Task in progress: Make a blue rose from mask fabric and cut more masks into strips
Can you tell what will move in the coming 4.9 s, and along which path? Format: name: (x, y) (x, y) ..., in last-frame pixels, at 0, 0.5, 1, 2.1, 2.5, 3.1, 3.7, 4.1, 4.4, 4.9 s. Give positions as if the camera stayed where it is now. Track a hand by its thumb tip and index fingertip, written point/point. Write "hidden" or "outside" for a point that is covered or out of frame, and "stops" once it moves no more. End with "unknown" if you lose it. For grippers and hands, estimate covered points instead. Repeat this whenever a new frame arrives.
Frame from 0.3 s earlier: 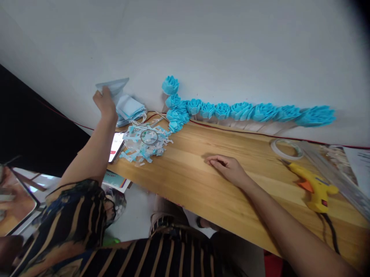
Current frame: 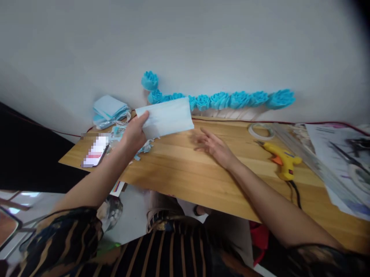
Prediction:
light blue mask sheet: (165, 118) (226, 155) (213, 147) (200, 152) stops
light blue mask sheet: hidden hidden hidden (106, 103) (73, 87) (229, 135) (220, 151) (216, 165) stops
bunch of light blue mask sheets: hidden hidden hidden hidden hidden hidden (112, 105) (107, 104) (84, 92) (201, 97)
left hand: (148, 108)/(153, 110) (144, 108)/(146, 110) (122, 109)/(118, 107) (111, 105)/(110, 105) (65, 87)/(62, 91) (200, 147)/(204, 142) (118, 108)/(116, 107) (115, 110)/(115, 110) (74, 94)/(76, 95) (193, 125)/(192, 130)
right hand: (206, 138)/(198, 128) (223, 134)/(220, 131) (222, 136)/(221, 130) (223, 136)/(222, 131) (223, 136)/(222, 130) (231, 124)/(222, 118) (218, 142)/(217, 137) (217, 142)/(216, 137) (216, 143)/(215, 138) (241, 116)/(218, 125)

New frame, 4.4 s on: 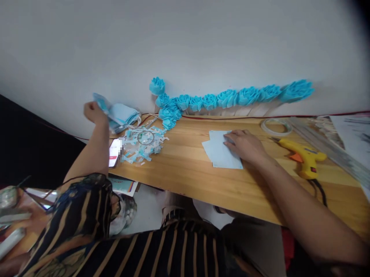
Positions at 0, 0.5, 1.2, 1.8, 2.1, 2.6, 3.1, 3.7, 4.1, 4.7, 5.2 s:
bunch of light blue mask sheets: (102, 103) (205, 99) (224, 132) (225, 129) (223, 129) (228, 129) (224, 132) (223, 130) (228, 128) (236, 134) (227, 132)
left hand: (94, 105)/(96, 106) (199, 126)/(198, 131) (219, 135)/(211, 142) (210, 129)/(206, 134) (203, 125)/(198, 111) (209, 129)/(211, 125) (217, 135)/(209, 139) (206, 124)/(199, 131) (202, 122)/(197, 127) (209, 128)/(208, 129) (215, 134)/(214, 134)
right hand: (226, 143)/(225, 138) (249, 114)/(226, 124) (225, 134)/(222, 133) (234, 128)/(229, 129) (238, 126)/(232, 126) (241, 124)/(237, 124) (238, 126)/(233, 126) (238, 125)/(239, 123) (253, 117)/(254, 117) (252, 121)/(250, 124) (242, 124)/(240, 121)

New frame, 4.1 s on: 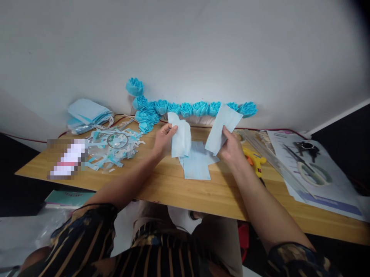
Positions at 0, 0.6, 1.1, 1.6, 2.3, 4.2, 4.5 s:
light blue mask sheet: (181, 161) (181, 161) (181, 161) (181, 161) hidden (195, 155) hidden
bunch of light blue mask sheets: (201, 134) (208, 139) (201, 137) (206, 140) (194, 141) hidden (197, 159)
left hand: (179, 126)/(175, 131) (186, 133)/(184, 133) (190, 138)/(190, 138) (187, 133)/(191, 137) (188, 135)/(186, 137) unknown
right hand: (221, 125)/(221, 125) (220, 128)/(218, 131) (213, 131)/(211, 128) (223, 127)/(215, 130) (203, 136)/(204, 124) (206, 145)/(206, 145) (204, 138)/(204, 133)

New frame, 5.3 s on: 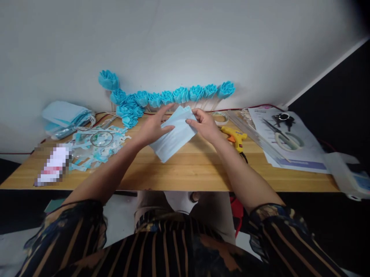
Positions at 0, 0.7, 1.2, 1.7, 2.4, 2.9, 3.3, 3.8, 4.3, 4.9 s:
bunch of light blue mask sheets: (175, 134) (172, 123) (173, 125) (172, 132) (174, 133) (176, 140) (176, 137) (176, 135) (174, 132) (172, 136)
left hand: (173, 127)/(173, 108) (153, 115)/(156, 112) (162, 130)/(155, 115) (163, 133)/(155, 115) (160, 130)/(159, 131) (164, 144)/(164, 128) (164, 132)/(159, 134) (156, 122)/(158, 129) (160, 128)/(157, 127) (161, 133)/(159, 129)
right hand: (185, 120)/(185, 114) (186, 123)/(186, 116) (191, 115)/(188, 114) (184, 130)/(185, 115) (182, 130)/(183, 128) (182, 136)/(183, 132) (181, 131)/(183, 129) (182, 125)/(186, 128) (181, 129)/(182, 127) (182, 131)/(182, 128)

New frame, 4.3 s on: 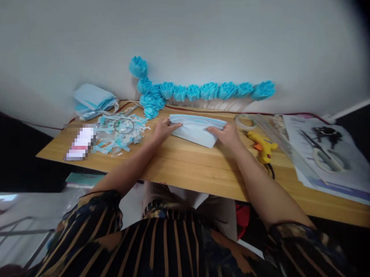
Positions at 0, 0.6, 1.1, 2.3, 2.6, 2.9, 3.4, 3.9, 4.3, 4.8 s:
bunch of light blue mask sheets: (197, 129) (193, 133) (196, 136) (202, 125) (199, 129) (200, 129) (207, 121) (205, 132) (204, 119) (204, 121)
left hand: (183, 124)/(178, 122) (181, 129)/(179, 124) (181, 126)/(181, 128) (202, 121)/(200, 119) (201, 120)/(199, 121) (200, 119)/(198, 120) (187, 106)/(191, 106) (198, 127)/(194, 115) (191, 115)/(187, 111) (192, 125)/(186, 107)
right hand: (205, 128)/(205, 126) (205, 130)/(204, 126) (213, 121)/(218, 129) (205, 124)/(204, 122) (198, 131)/(197, 121) (204, 124)/(202, 118) (215, 126)/(215, 117) (213, 130)/(209, 117) (213, 125)/(213, 116) (211, 127)/(213, 123)

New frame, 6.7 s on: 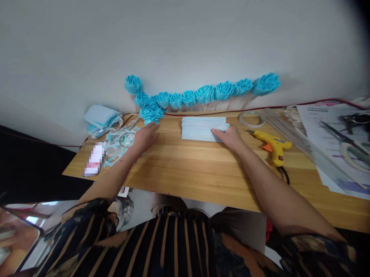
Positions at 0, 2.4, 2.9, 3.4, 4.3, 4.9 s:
bunch of light blue mask sheets: (204, 129) (206, 120) (205, 129) (203, 136) stops
large blue fabric rose on a stick: (133, 85) (133, 85) (131, 84) (106, 58) (183, 90) (180, 95)
small blue fabric rose on a stick: (142, 99) (142, 99) (141, 99) (122, 88) (191, 117) (206, 130)
right hand: (212, 130)/(212, 130) (214, 127)/(215, 123) (214, 131)/(216, 126) (220, 121)/(226, 107) (178, 127)/(206, 88) (207, 131)/(213, 110)

